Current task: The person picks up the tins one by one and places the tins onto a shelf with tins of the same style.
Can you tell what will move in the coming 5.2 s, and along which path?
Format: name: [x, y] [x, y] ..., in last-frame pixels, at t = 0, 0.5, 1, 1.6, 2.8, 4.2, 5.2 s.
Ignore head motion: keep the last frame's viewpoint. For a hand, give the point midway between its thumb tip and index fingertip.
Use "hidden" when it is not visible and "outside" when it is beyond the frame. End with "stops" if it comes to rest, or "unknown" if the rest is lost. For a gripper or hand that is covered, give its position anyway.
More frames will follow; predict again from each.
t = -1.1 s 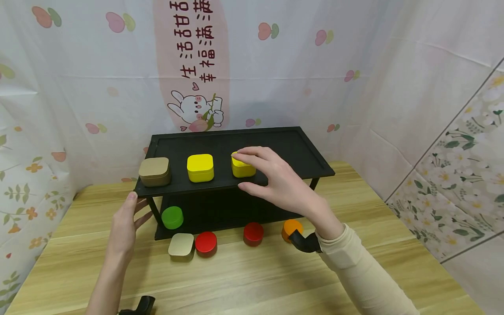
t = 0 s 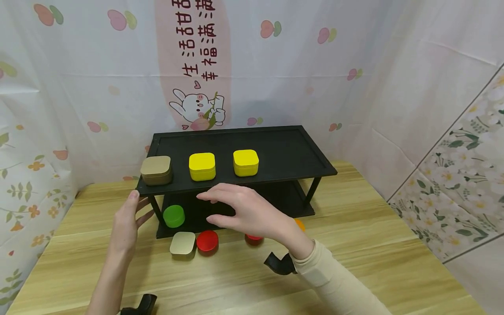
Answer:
gold square tin: [183, 245] [183, 245] [183, 245] [183, 245] [181, 245] [178, 239] [207, 223]
right hand: [205, 211] [188, 225] [181, 232] [176, 235] [177, 246] [175, 241] [203, 225]

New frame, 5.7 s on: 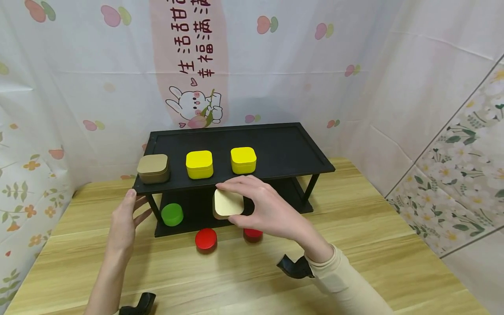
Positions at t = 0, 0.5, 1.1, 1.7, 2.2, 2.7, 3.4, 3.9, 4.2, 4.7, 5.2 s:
gold square tin: [228, 203] [242, 197] [260, 191] [279, 182] [289, 173] [292, 161] [288, 154] stops
right hand: [226, 205] [240, 199] [258, 193] [277, 184] [287, 173] [292, 160] [286, 153] stops

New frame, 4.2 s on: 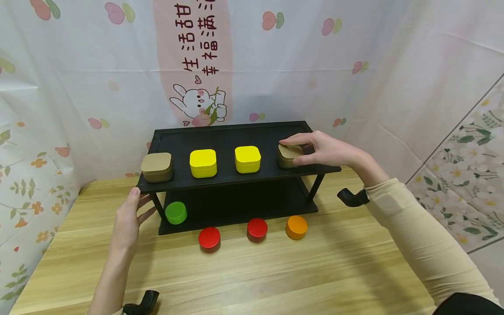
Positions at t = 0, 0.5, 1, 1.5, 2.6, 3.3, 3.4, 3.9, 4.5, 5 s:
right hand: [289, 153] [289, 153] [289, 154] [294, 150] [308, 156] [320, 172] [320, 174] [311, 183] [287, 195] [270, 198]

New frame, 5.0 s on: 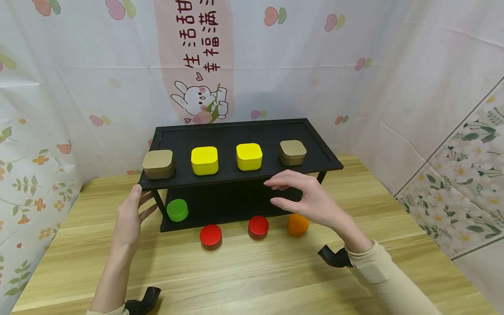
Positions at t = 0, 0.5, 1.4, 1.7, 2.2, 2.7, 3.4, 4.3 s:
right hand: [272, 196] [258, 201] [229, 213] [222, 218] [214, 225] [210, 232] stops

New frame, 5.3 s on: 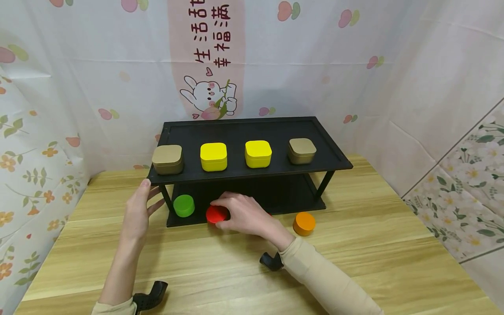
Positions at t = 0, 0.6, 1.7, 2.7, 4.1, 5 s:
red round tin: [217, 215] [217, 209] [215, 202] stops
right hand: [215, 216] [217, 208] [214, 200] [214, 201] [220, 200] [233, 204]

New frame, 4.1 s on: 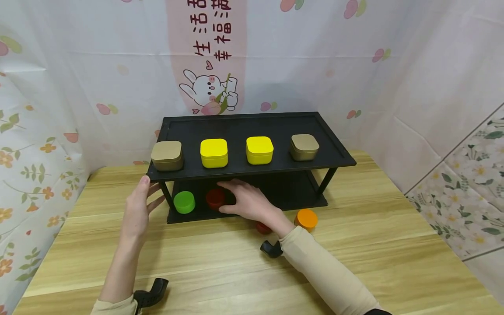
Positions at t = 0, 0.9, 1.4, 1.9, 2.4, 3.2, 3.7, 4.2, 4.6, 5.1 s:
right hand: [220, 197] [234, 201] [242, 204] [250, 207] [257, 210] [262, 214] [264, 222] stops

